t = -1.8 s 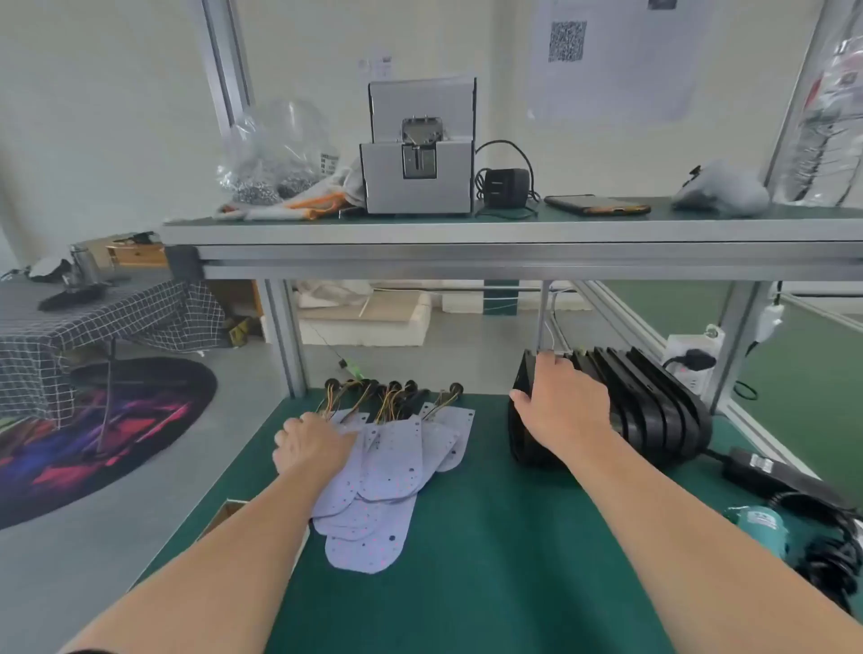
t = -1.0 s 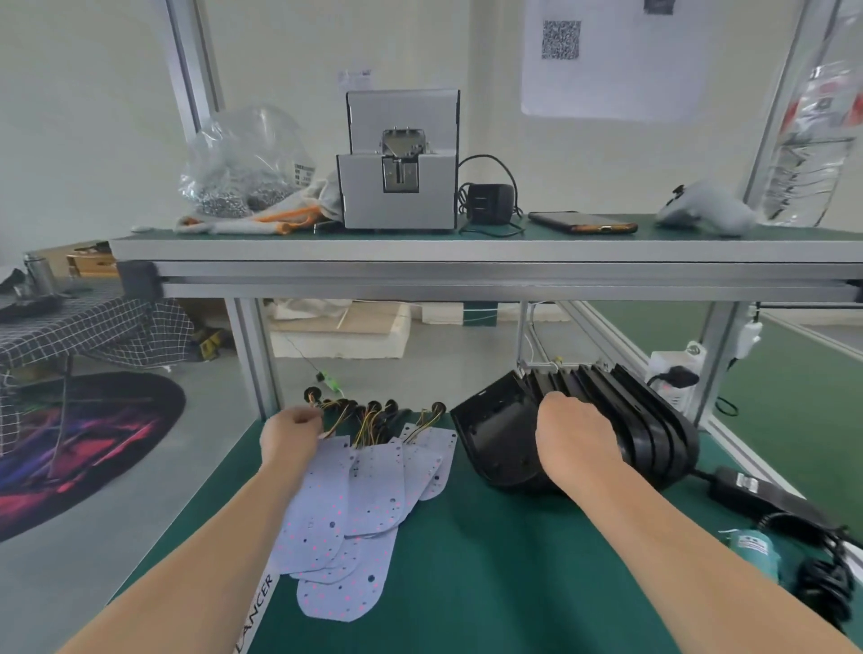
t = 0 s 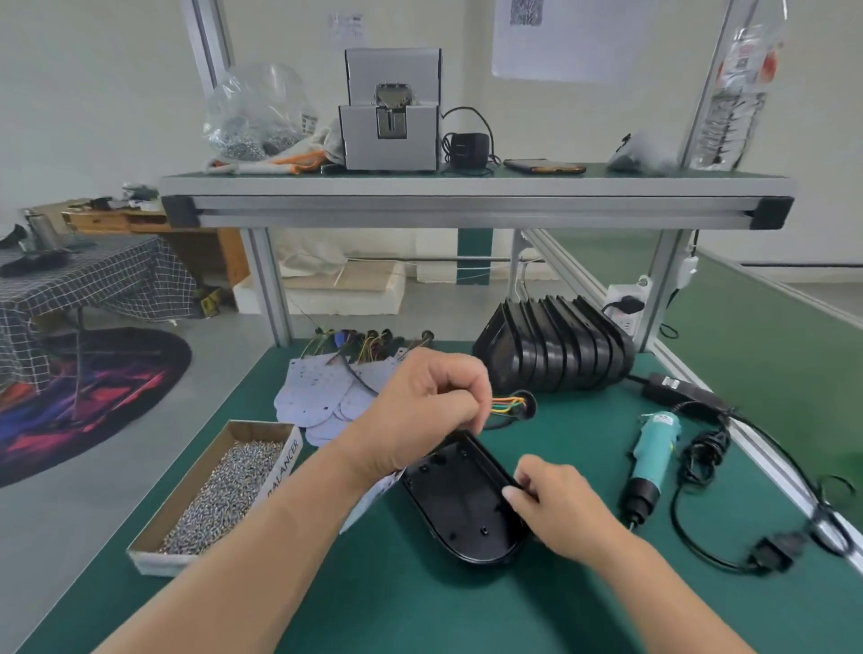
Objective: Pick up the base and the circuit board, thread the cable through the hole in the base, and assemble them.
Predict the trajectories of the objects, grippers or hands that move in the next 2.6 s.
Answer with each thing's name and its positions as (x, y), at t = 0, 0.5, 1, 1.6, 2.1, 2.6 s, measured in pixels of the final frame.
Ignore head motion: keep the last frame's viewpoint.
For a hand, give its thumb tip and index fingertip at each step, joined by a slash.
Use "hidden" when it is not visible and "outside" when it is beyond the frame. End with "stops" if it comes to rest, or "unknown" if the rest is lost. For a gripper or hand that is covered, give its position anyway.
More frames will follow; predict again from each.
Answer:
black plastic base: (464, 499) (459, 500) (459, 500) (459, 500) (476, 499) (488, 511)
white circuit board with cable: (371, 499) (357, 488) (351, 508) (336, 494) (348, 535) (344, 546)
left hand: (464, 417)/(480, 430) (468, 368)/(476, 354) (489, 414)/(477, 434) (411, 441)/(409, 428) (423, 444)/(410, 453) (443, 431)/(426, 447)
right hand: (503, 486)/(524, 490) (490, 434)/(479, 457) (578, 295)/(542, 310) (486, 395)/(493, 444) (478, 424)/(470, 437) (487, 412)/(474, 429)

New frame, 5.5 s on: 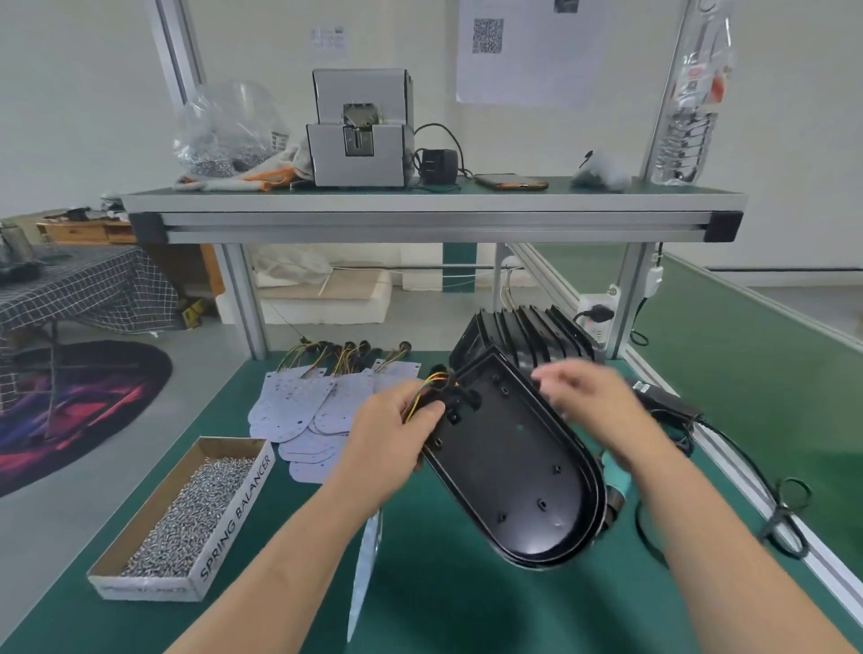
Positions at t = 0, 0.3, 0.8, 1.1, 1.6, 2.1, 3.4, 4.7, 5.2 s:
black plastic base: (512, 461) (507, 500) (502, 493) (496, 478) (460, 450) (459, 452) (436, 436) (454, 466) (460, 475)
white circuit board with cable: (365, 569) (391, 581) (414, 570) (429, 546) (539, 547) (535, 529) (503, 515) (450, 469) (456, 478)
left hand: (437, 402)/(444, 414) (439, 410)/(452, 415) (462, 441)/(472, 373) (474, 414)/(469, 396) (417, 383)/(436, 376) (427, 360)/(428, 366) (408, 384)/(410, 365) (426, 357)/(444, 382) (458, 397)/(447, 391)
right hand: (545, 386)/(532, 389) (418, 390)/(451, 371) (448, 391)/(468, 387) (475, 388)/(490, 372) (484, 371)/(482, 372) (457, 377)/(472, 384) (502, 473)/(502, 438) (484, 428)/(463, 388) (463, 418)/(454, 426)

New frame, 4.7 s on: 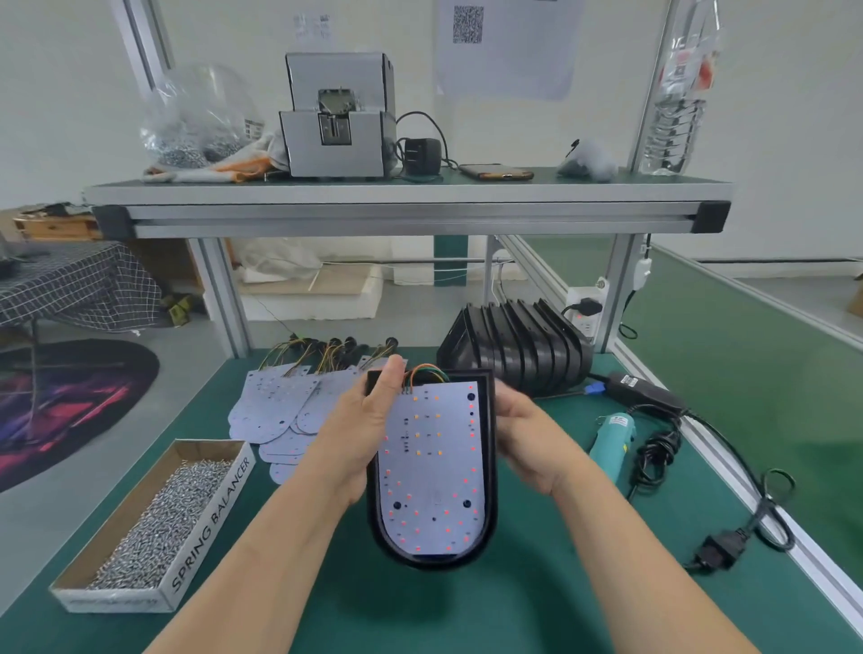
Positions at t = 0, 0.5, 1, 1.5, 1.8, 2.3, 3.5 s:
black plastic base: (431, 469) (437, 479) (425, 482) (429, 485) (401, 462) (384, 473) (399, 478)
white circuit board with cable: (431, 469) (437, 479) (423, 482) (429, 482) (408, 470) hidden hidden
left hand: (404, 354)/(425, 379) (437, 396)/(428, 389) (426, 404)/(415, 386) (431, 423)/(420, 407) (390, 426)/(381, 410) (339, 436)/(338, 413) (387, 419)/(379, 435)
right hand: (467, 426)/(446, 385) (445, 417)/(436, 426) (446, 410)/(448, 401) (455, 464)/(430, 425) (456, 443)/(443, 422) (440, 410)/(441, 426) (410, 382)/(427, 403)

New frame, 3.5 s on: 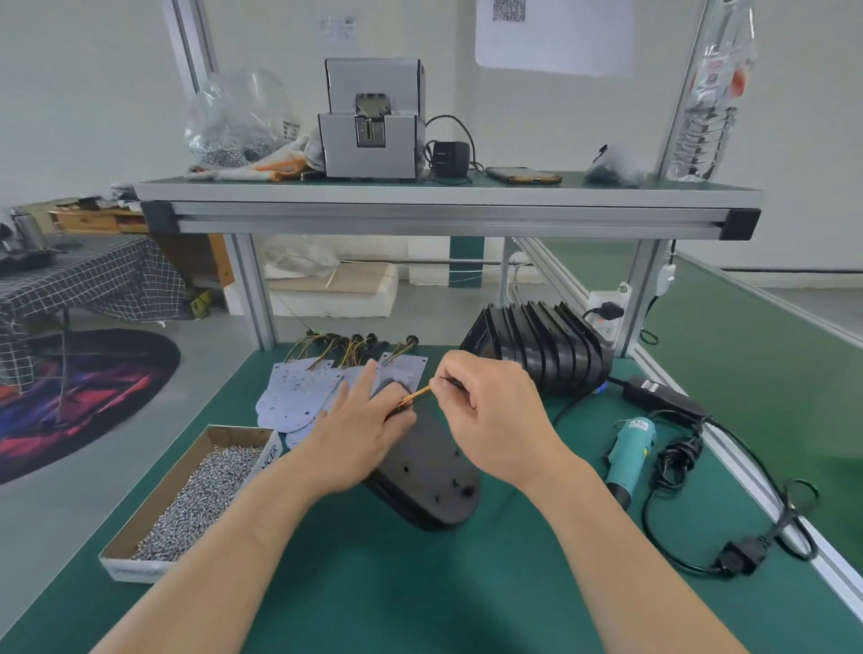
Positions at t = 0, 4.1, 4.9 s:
right hand: (440, 376)/(456, 397) (470, 385)/(486, 395) (492, 393)/(493, 391)

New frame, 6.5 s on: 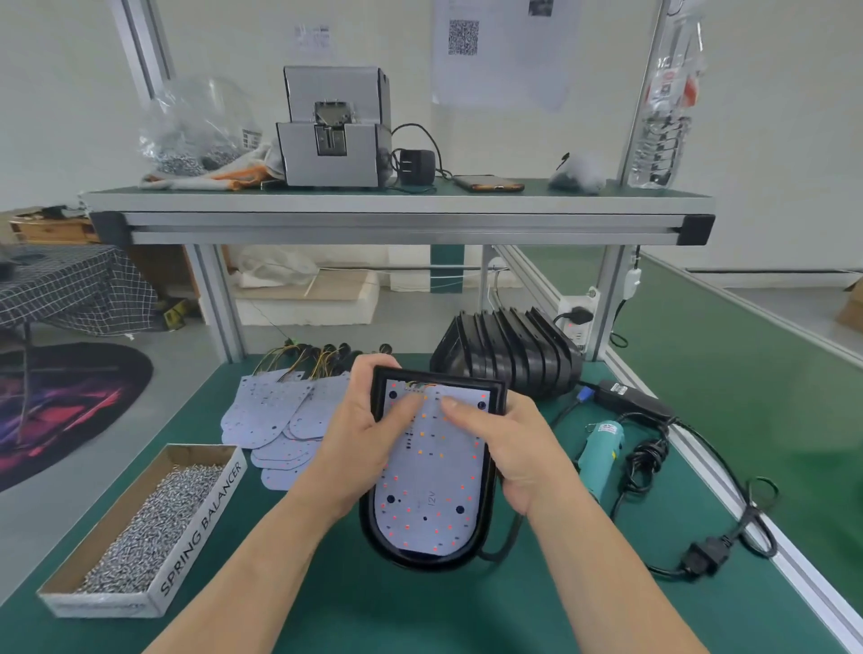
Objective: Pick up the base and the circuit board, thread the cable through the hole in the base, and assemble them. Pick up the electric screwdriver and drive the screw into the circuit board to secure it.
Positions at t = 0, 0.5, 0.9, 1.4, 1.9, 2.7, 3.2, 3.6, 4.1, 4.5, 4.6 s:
black plastic base: (431, 469) (429, 479) (426, 488) (428, 497) (428, 495) (426, 496) (413, 506) (420, 503) stops
white circuit board with cable: (431, 469) (419, 471) (415, 481) (409, 496) (384, 504) (392, 503) (414, 512) (435, 499) stops
teal electric screwdriver: (599, 461) (599, 461) (599, 461) (599, 461) (599, 461) (599, 461) (599, 461) (591, 471) (585, 441) (564, 420) (555, 405)
left hand: (418, 391)/(404, 367) (408, 399)/(405, 378) (404, 418)/(401, 400) (258, 430)/(277, 428) (202, 481)/(219, 469) (230, 430)/(236, 426) (423, 447)/(424, 447) (436, 453)/(444, 451) (442, 449)/(444, 450) (451, 453)/(458, 453) (454, 457)/(462, 456)
right hand: (444, 406)/(439, 397) (444, 405)/(438, 400) (434, 430)/(434, 425) (445, 461)/(440, 460) (440, 459)/(441, 461) (438, 460)/(437, 459) (418, 454)/(429, 465) (574, 458)/(619, 454) (565, 431)/(574, 431) (560, 378)/(551, 383) (540, 370)/(543, 372)

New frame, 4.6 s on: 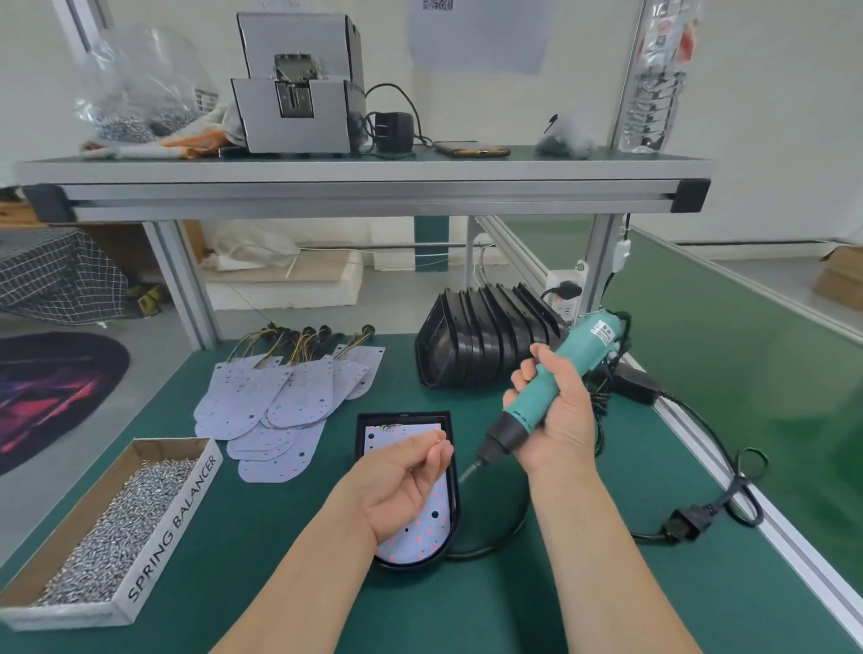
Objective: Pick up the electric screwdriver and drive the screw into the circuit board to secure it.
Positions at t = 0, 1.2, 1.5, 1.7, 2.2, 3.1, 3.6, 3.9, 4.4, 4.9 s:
white circuit board with cable: (421, 512) (421, 512) (421, 512) (421, 512) (421, 512) (409, 486) (410, 487) (411, 487) (407, 490) (411, 498)
teal electric screwdriver: (547, 386) (549, 350) (551, 346) (551, 351) (548, 325) (486, 348) (483, 349) (480, 347) (508, 348) (531, 365)
small silver screw: hidden (443, 440) (442, 437) (442, 436) (442, 419) (444, 443) (444, 443) (445, 444) (441, 440) hidden
left hand: (441, 442)/(450, 441) (437, 448)/(442, 439) (436, 442)/(440, 433) (435, 441)/(438, 432) (382, 421)/(385, 428) (399, 455)/(370, 474) (401, 453)/(370, 474) (403, 454)/(369, 475) (403, 446)/(369, 476) (369, 454)/(379, 445)
right hand: (530, 349)/(533, 351) (523, 319)/(538, 333) (523, 315)/(538, 328) (529, 318)/(544, 332) (521, 295)/(538, 312) (459, 335)/(472, 354) (453, 337)/(467, 356) (451, 340)/(466, 357) (477, 324)/(485, 341) (512, 323)/(522, 341)

